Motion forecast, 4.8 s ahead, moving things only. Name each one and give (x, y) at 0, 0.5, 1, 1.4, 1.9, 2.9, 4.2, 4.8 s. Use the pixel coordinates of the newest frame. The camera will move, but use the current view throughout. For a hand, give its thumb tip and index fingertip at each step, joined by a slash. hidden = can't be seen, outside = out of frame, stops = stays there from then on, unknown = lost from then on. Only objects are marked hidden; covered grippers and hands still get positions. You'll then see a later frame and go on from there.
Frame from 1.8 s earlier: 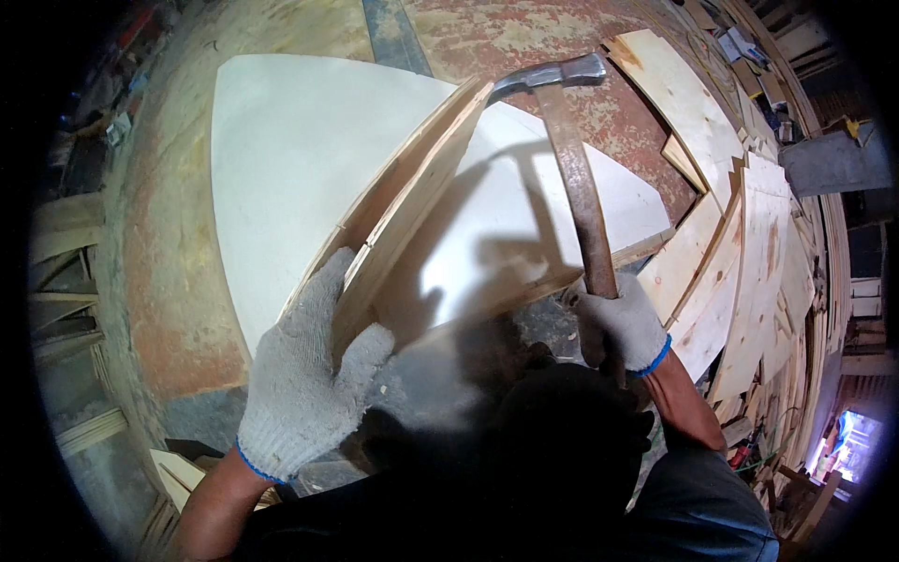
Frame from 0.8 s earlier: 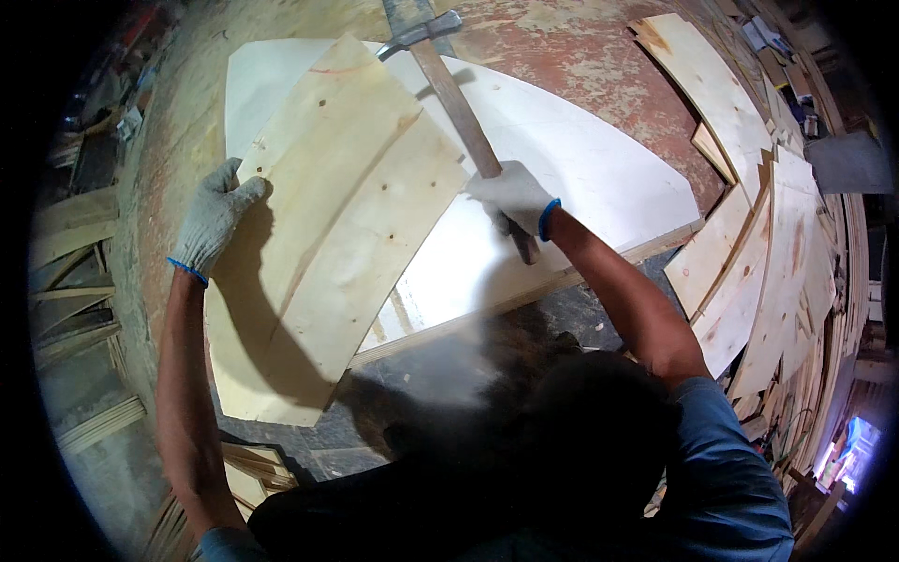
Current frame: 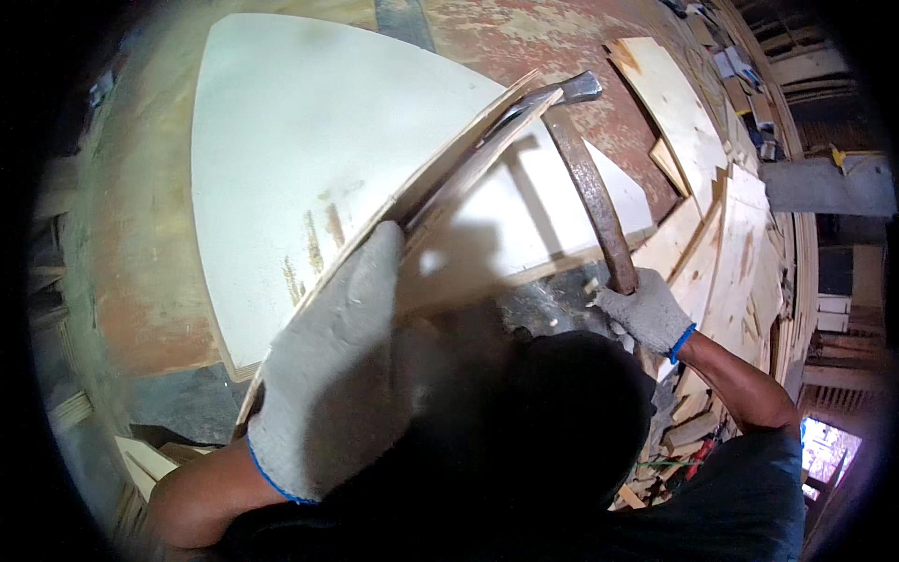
claw hammer with wooden handle: (590, 190) (515, 134) (487, 143) (598, 214) (637, 226) (571, 233) (488, 156) (454, 170)
pale plywood panel with a long brown streak: (428, 232) (325, 225) (319, 215) (432, 235) (444, 259) (462, 245) (283, 208) (328, 224)
pinkish plywood panel with dark knots: (400, 204) (298, 71) (298, 74) (389, 187) (395, 213) (398, 182) hidden (284, 95)
left hand: (412, 331)/(388, 234) (258, 156)/(244, 154) (261, 157)/(240, 160) (345, 304)/(366, 227) (379, 333)/(377, 265) (391, 316)/(373, 256) (237, 120)/(227, 118) (282, 142)/(260, 154)
right hand: (596, 294)/(610, 306) (524, 198)/(536, 209) (488, 211)/(490, 226) (597, 307)/(606, 322) (600, 318)/(603, 332) (560, 322)/(570, 320) (489, 223)/(501, 236) (449, 217)/(452, 222)

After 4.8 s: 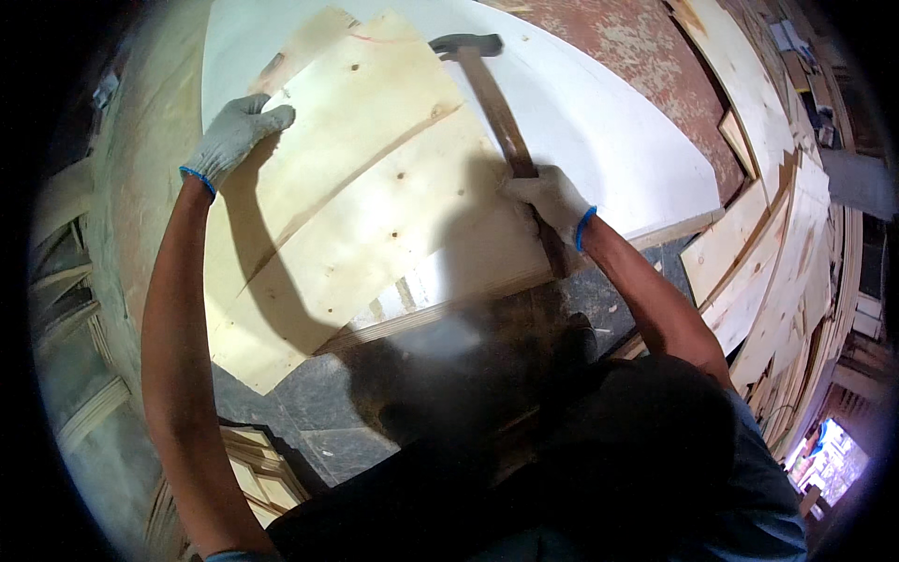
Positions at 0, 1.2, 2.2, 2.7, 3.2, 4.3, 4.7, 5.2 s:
pale plywood panel with a long brown streak: (358, 197) (359, 240) (314, 232) (148, 264) (166, 361) (171, 291) stops
pinkish plywood panel with dark knots: (298, 56) hidden hidden (320, 237) (351, 219) (340, 242) (403, 213) (405, 229)
left hand: (294, 110)/(271, 127) (408, 400)/(438, 384) (235, 454)/(241, 420) (126, 415)/(126, 364) (176, 438)/(169, 424) (292, 370)/(303, 346) (356, 370)/(373, 335) (374, 378)/(388, 379)
right hand: (502, 185)/(504, 189) (517, 189)/(472, 179) (480, 194)/(456, 206) (471, 196)/(454, 223) (536, 185)/(538, 188) (441, 311)/(443, 275) (592, 195)/(567, 172) (581, 191)/(572, 206)

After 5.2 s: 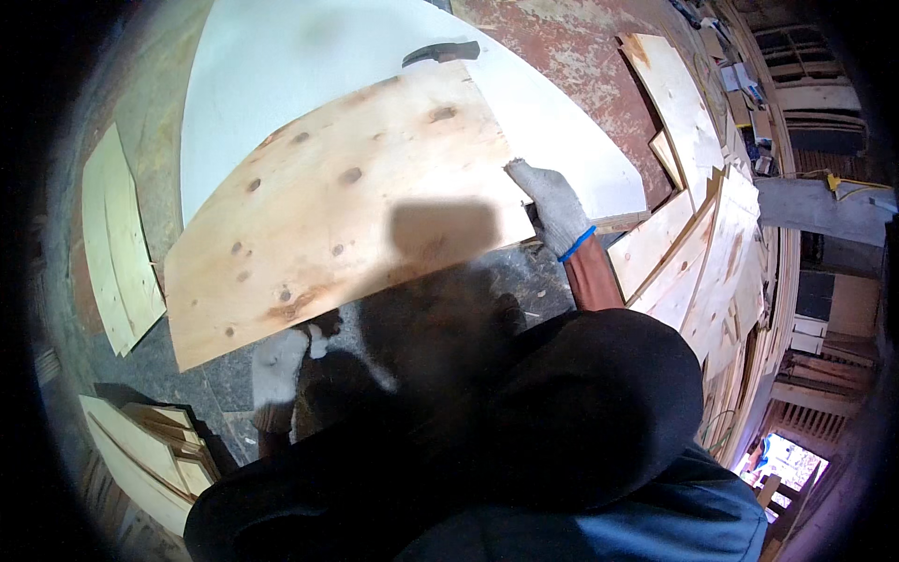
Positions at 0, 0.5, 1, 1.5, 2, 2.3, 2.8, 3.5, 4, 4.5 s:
pale plywood panel with a long brown streak: (118, 242) (118, 242) (118, 242) (118, 242) (110, 263) (96, 253) (68, 238) (228, 183) (303, 170) (306, 165)
pinkish plywood panel with dark knots: (351, 204) (359, 183) (343, 199) (326, 224) (322, 236) (320, 243) (252, 216) (138, 300) stops
left hand: (308, 334)/(321, 339) (302, 287)/(300, 251) (188, 311)/(199, 316) (171, 301)/(176, 313) (129, 334)/(133, 317) (103, 312)/(107, 291) (90, 313)/(79, 305) (294, 276)/(298, 263) (359, 347)/(367, 332) (171, 367)/(171, 351)
right hand: (514, 166)/(505, 187) (515, 193)/(516, 185) (542, 189)/(536, 173) (525, 165)/(505, 173) (519, 190)/(505, 199) (535, 217)/(529, 213) (401, 223)/(387, 191) (402, 154)/(381, 196) (404, 191)/(397, 201) (415, 185)/(408, 195)

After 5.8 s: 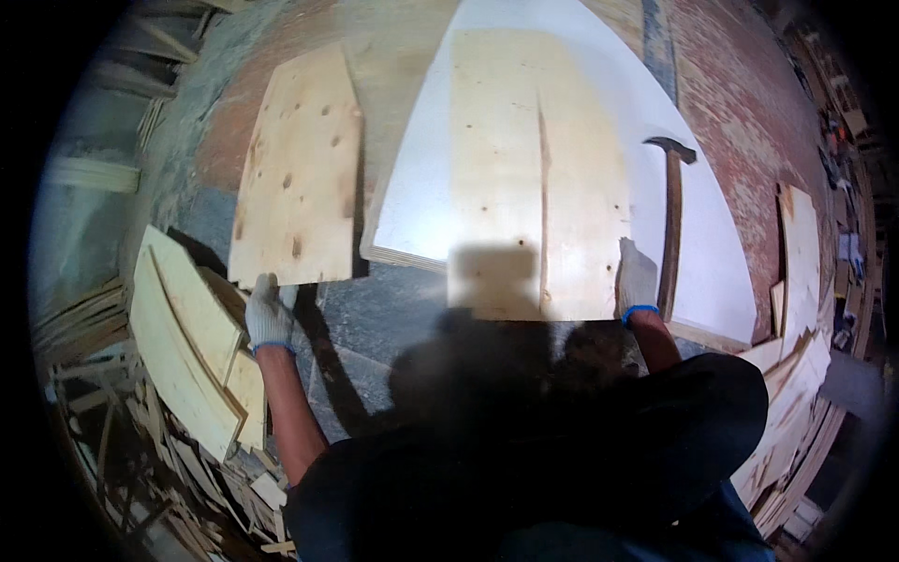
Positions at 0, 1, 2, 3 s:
pale plywood panel with a long brown streak: (537, 183) (524, 178) (513, 202) (565, 209)
pinkish plywood panel with dark knots: (298, 171) (325, 168) stops
left hand: (272, 272)/(275, 262) (436, 278)/(455, 258) (441, 292)/(429, 262) (521, 281)/(515, 285)
right hand: (629, 242)/(619, 263) (619, 222)/(606, 238) (612, 236)/(601, 257) (557, 296)/(551, 303)

